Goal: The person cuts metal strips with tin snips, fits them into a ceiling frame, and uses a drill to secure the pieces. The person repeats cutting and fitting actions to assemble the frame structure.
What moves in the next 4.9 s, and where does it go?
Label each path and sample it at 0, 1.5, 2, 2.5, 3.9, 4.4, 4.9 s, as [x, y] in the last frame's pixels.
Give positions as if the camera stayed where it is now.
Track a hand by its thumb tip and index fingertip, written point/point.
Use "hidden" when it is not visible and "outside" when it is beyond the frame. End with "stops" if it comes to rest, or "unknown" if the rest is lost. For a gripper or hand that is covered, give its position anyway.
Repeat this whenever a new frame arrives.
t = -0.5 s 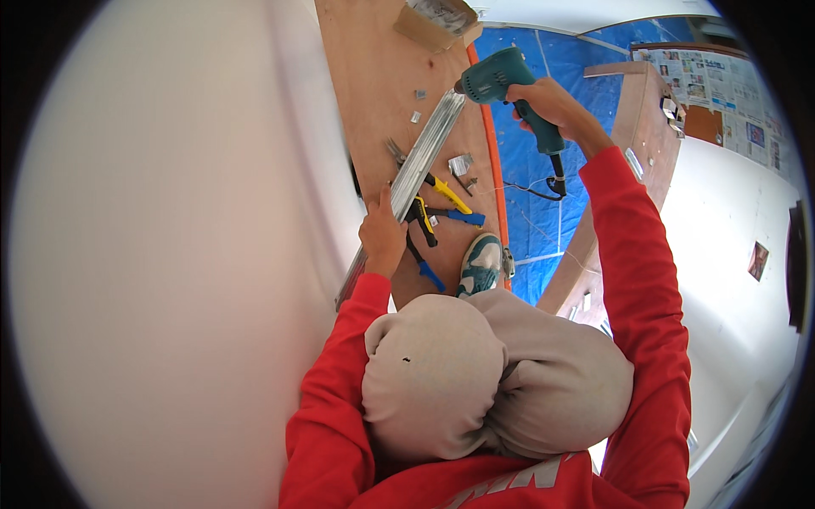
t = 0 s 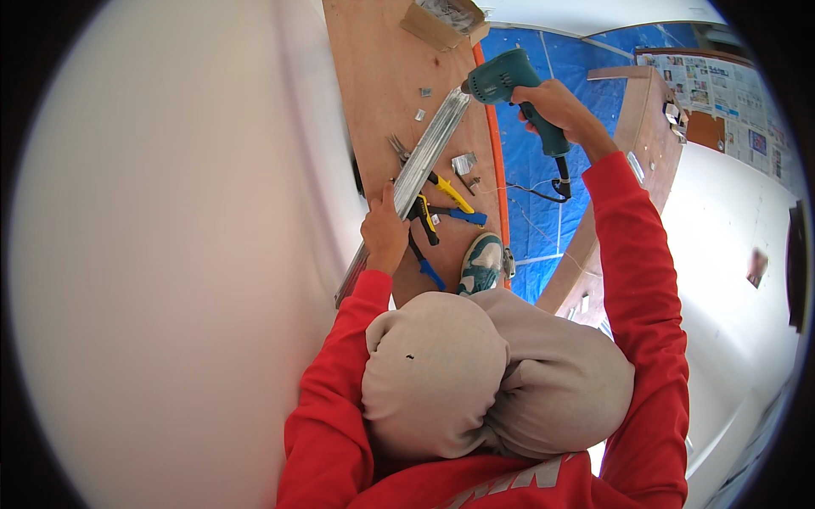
teal electric drill: [509, 76] [513, 76] [513, 76] [507, 79] [577, 182] [557, 167] [535, 159]
long silver metal channel: [409, 186] [409, 183] [409, 184] [409, 182] [392, 69] [379, 58] [381, 69]
left hand: [404, 222]/[386, 185] [404, 222]/[386, 183] [404, 222]/[386, 183] [405, 222]/[387, 184] [403, 39]/[388, 41] [402, 59]/[379, 50] [395, 64]/[374, 52]
right hand: [513, 95]/[517, 108] [515, 94]/[523, 106] [513, 91]/[516, 100] [509, 98]/[514, 105] [582, 221]/[575, 224] [558, 200]/[554, 207] [535, 189]/[535, 196]

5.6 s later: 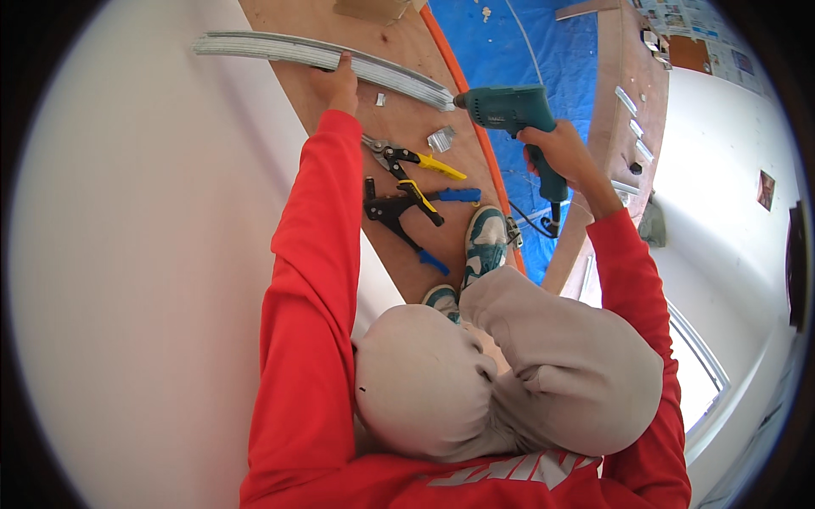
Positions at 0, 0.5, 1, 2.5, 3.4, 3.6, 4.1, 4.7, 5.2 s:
teal electric drill: [513, 109] [501, 99] [504, 94] [544, 163] [531, 201] [531, 206] [527, 209] [490, 164] [549, 182]
long silver metal channel: [331, 57] [331, 58] [331, 59] [338, 66] [208, 60] [267, 119] [326, 123] [329, 178] [316, 181]
small bent metal offcut: [441, 139] [441, 139] [441, 139] [441, 139] [441, 139] [441, 139] [441, 139] [458, 130] hidden
left hand: [348, 50]/[323, 51] [347, 51]/[324, 52] [347, 51]/[325, 52] [334, 51]/[322, 47] [223, 59]/[249, 74] [289, 101]/[292, 118] [351, 132]/[331, 139] [354, 187]/[340, 192] [340, 184]/[325, 195]
right hand: [522, 135]/[523, 147] [505, 124]/[512, 133] [511, 117]/[515, 124] [548, 198]/[548, 204] [540, 238]/[539, 234] [539, 243]/[539, 241] [536, 245]/[537, 239] [508, 194]/[507, 181] [557, 214]/[558, 205]

